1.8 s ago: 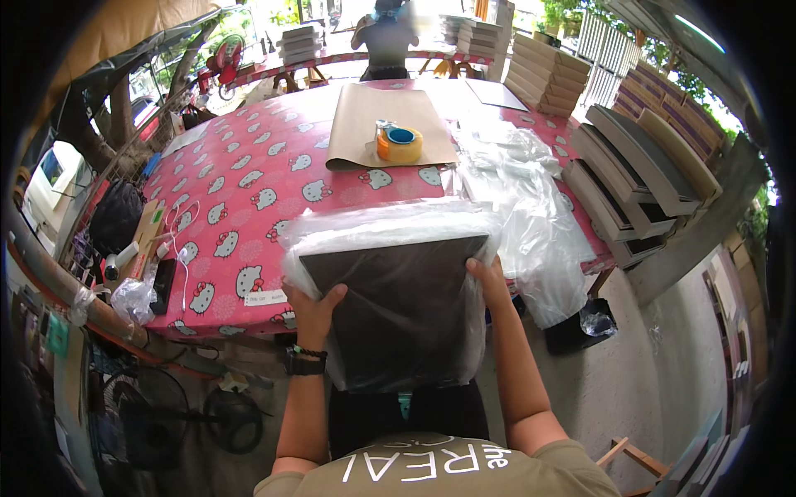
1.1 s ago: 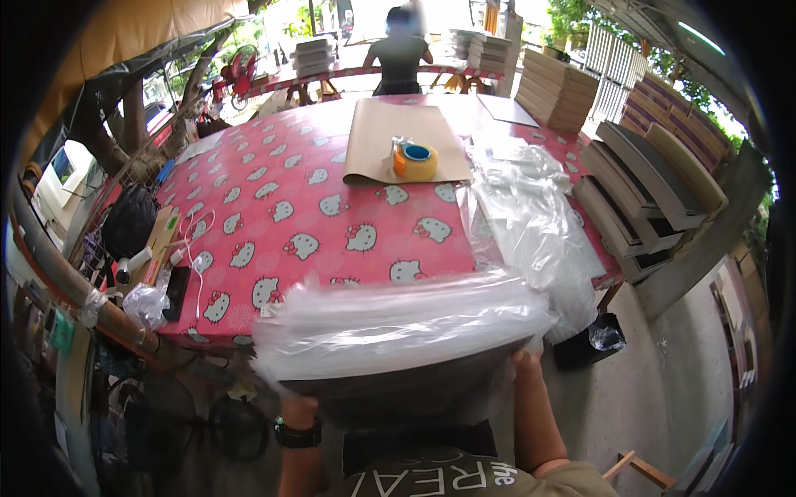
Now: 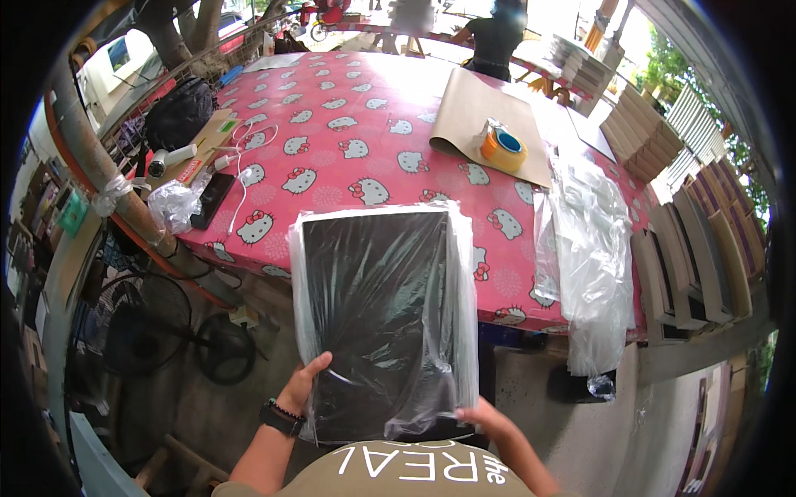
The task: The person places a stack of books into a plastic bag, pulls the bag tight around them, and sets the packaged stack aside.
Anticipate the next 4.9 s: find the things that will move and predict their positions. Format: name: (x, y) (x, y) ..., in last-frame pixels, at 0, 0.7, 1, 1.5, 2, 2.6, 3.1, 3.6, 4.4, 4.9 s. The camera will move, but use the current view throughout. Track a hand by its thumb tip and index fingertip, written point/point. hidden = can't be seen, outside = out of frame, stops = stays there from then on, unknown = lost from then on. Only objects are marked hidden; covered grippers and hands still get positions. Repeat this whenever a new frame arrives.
stack of plastic-wrapped black boards: (383, 321) (356, 218) (346, 155) (340, 144) (347, 145) (349, 148) (351, 148) (326, 139) (312, 131) (301, 130)
left hand: (325, 358)/(338, 363) (289, 269)/(298, 270) (287, 181)/(294, 186) (269, 170)/(273, 174) (276, 162)/(280, 157) (272, 162)/(279, 167) (272, 160)/(276, 164) (252, 149)/(255, 154) (238, 159)/(238, 160) (266, 184)/(267, 175)
right hand: (455, 414)/(450, 386) (424, 269)/(414, 276) (394, 180)/(391, 189) (384, 176)/(388, 179) (402, 162)/(405, 164) (375, 184)/(386, 176) (387, 173)/(398, 173) (353, 160)/(361, 155) (341, 155)/(334, 157) (609, 352)/(604, 345)

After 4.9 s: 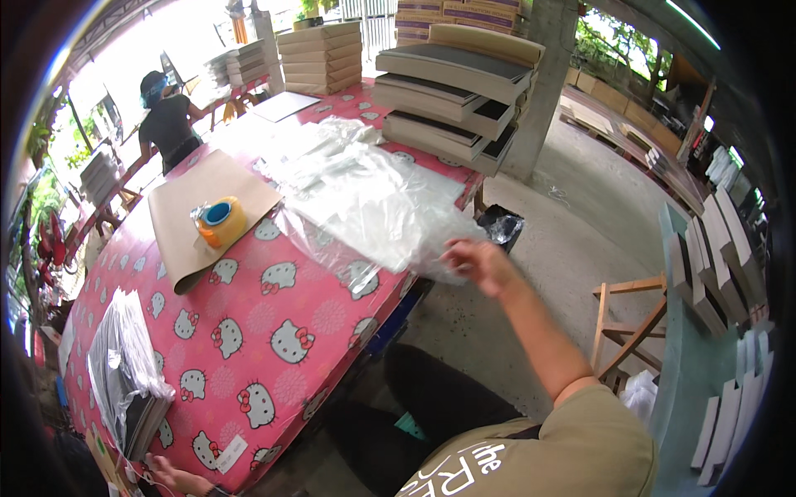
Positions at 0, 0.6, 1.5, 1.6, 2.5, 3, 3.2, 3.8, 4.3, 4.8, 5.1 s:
stack of black and white boards: (456, 67) (448, 70) (441, 263) (401, 299) (190, 324) (187, 307) (185, 310) (186, 301) (177, 299) (169, 313) (114, 331)
left hand: (155, 461)/(149, 454) (317, 303)/(303, 285) (403, 344)/(355, 297) (374, 404)/(318, 350) (227, 421)/(191, 402) (214, 403)/(183, 384) (200, 405)/(179, 384) (199, 390)/(177, 378) (192, 387)/(174, 373) (203, 406)/(178, 395) (181, 392)/(175, 381)
right hand: (460, 246)/(449, 246) (484, 77)/(482, 88) (520, 203)/(501, 204) (499, 231)/(470, 231) (238, 294)/(227, 252) (240, 272)/(231, 245) (235, 282)/(228, 256) (235, 272)/(233, 241) (223, 259)/(225, 240) (220, 286)/(217, 248) (106, 313)/(112, 216)

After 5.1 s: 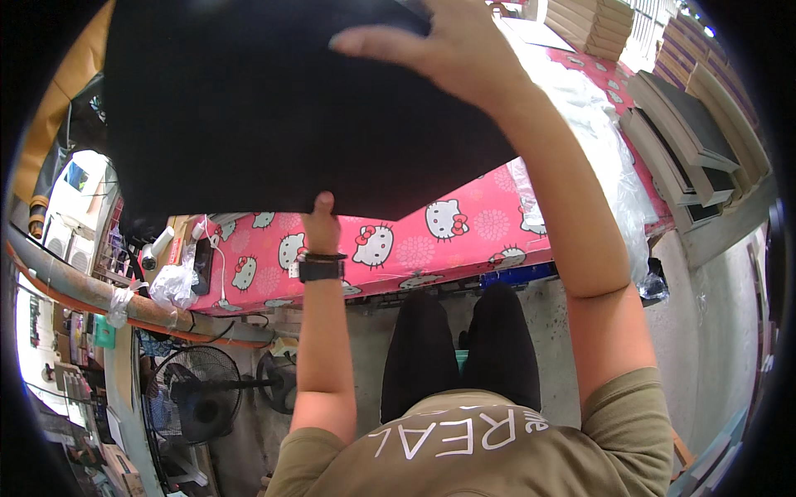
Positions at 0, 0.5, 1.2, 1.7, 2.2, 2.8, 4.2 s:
stack of black and white boards: (298, 106) (296, 137) (347, 142) (481, 90) (278, 166) (498, 324) (452, 253)
left hand: (320, 191)/(319, 181) (305, 218)/(289, 201) (264, 191)/(251, 172) (349, 132)/(310, 75) (186, 269)/(204, 220) (481, 334)/(502, 305) (421, 338)/(408, 319)
right hand: (345, 66)/(389, 9) (371, 105)/(401, 69) (451, 230)/(438, 199) (421, 225)/(425, 195) (491, 242)/(512, 162) (583, 341)/(643, 260) (504, 312)/(512, 287)

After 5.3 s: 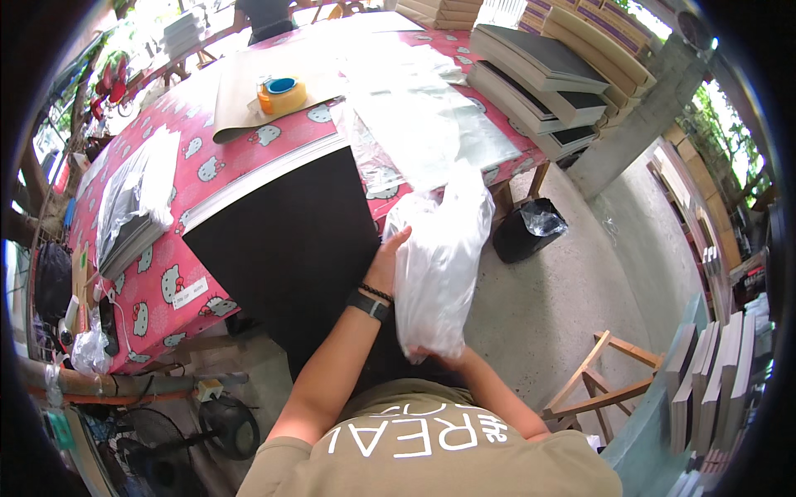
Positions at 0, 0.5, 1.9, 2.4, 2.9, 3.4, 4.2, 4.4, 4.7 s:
bunch of clear plastic bags: (438, 267) (367, 290) (300, 324) (285, 330) (186, 362) (224, 328) (253, 381) (276, 400) (261, 373)
clear plastic bag: hidden hidden hidden hidden (413, 298) (380, 289) (285, 347) (332, 318) (288, 314)
left hand: (404, 232)/(427, 228) (332, 332)/(308, 270) (306, 302)/(316, 284) (277, 311)/(284, 295) (131, 369)/(125, 356) (334, 348)/(331, 329) (189, 353)/(208, 332) (220, 354)/(252, 351) (180, 304)/(194, 278)
right hand: (421, 343)/(418, 323) (437, 257)/(430, 242) (317, 266)/(320, 264) (331, 297)/(319, 285) (454, 213)/(447, 214) (317, 323)/(314, 319) (414, 321)/(355, 332) (427, 262)/(394, 255) (441, 306)/(389, 304)

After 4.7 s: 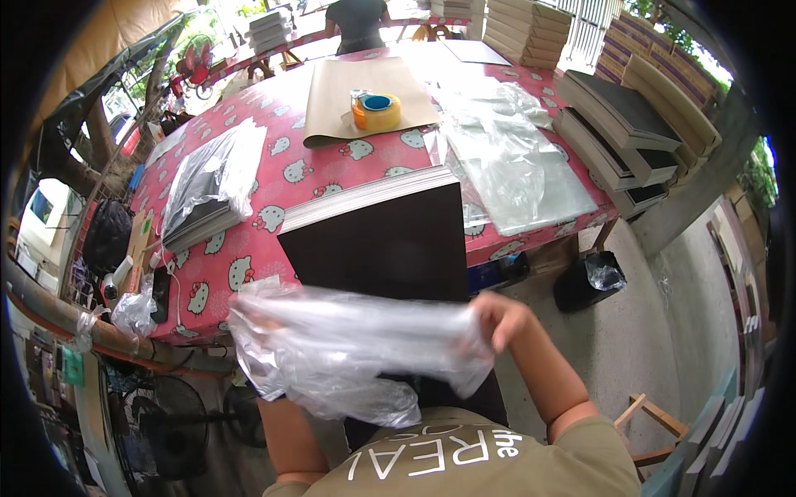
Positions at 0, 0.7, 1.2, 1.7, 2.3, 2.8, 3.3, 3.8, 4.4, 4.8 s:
bunch of clear plastic bags: (330, 385) (326, 347) (323, 394) (343, 393) (302, 351) (377, 335) (381, 333) (373, 321) (381, 335) (307, 350)
clear plastic bag: (373, 338) (394, 272) (407, 333) (448, 431) (431, 440) stops
black and white board: hidden (391, 268) (407, 332) (439, 429) (427, 440) stops
left hand: (251, 304)/(269, 281) (278, 268)/(264, 250) (272, 329)/(285, 328) (359, 379)/(352, 379) (241, 279)/(291, 248) (352, 291)/(361, 265) (334, 275)/(348, 255) (360, 292)/(355, 284) (316, 323)/(337, 329) (383, 348)/(381, 321)
right hand: (508, 348)/(460, 339) (493, 229)/(491, 234) (497, 287)/(475, 273) (476, 337)/(474, 335) (431, 368)/(426, 357) (416, 258)/(416, 250) (376, 316)/(385, 297) (381, 280)/(385, 276) (488, 236)/(470, 242) (369, 327)/(365, 321)

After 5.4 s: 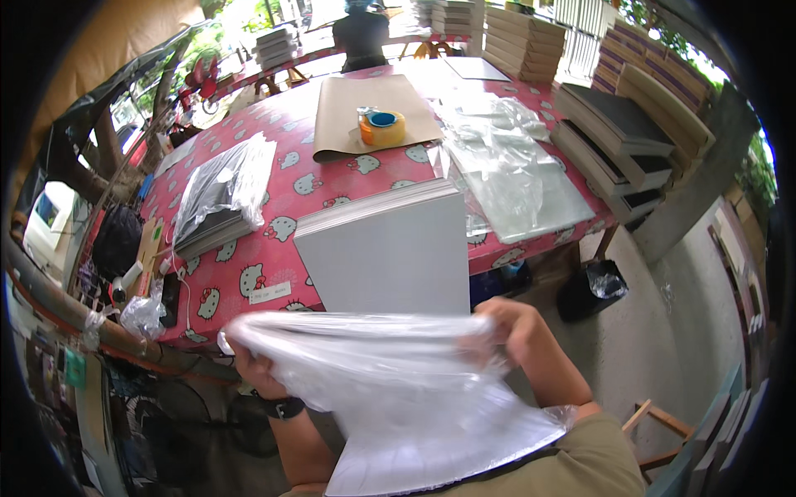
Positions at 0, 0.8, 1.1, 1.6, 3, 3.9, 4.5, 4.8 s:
bunch of clear plastic bags: (311, 373) (301, 363) (323, 400) (308, 388) (397, 331) (405, 339) (404, 262) (402, 275)
clear plastic bag: (379, 350) (492, 322) (416, 316) (449, 438) stops
black and white board: hidden (494, 325) (415, 319) (448, 434) stops
left hand: (250, 347)/(258, 323) (281, 300)/(284, 301) (335, 364)/(336, 360) (285, 344)/(274, 338) (355, 294)/(380, 286) (245, 322)/(301, 297) (292, 258)/(267, 238) (290, 277)/(281, 257)
right hand: (516, 348)/(487, 340) (484, 259)/(472, 258) (488, 331)/(481, 326) (482, 342)/(460, 336) (405, 282)/(409, 288) (508, 372)/(482, 376) (467, 211)/(456, 187) (492, 228)/(485, 220)

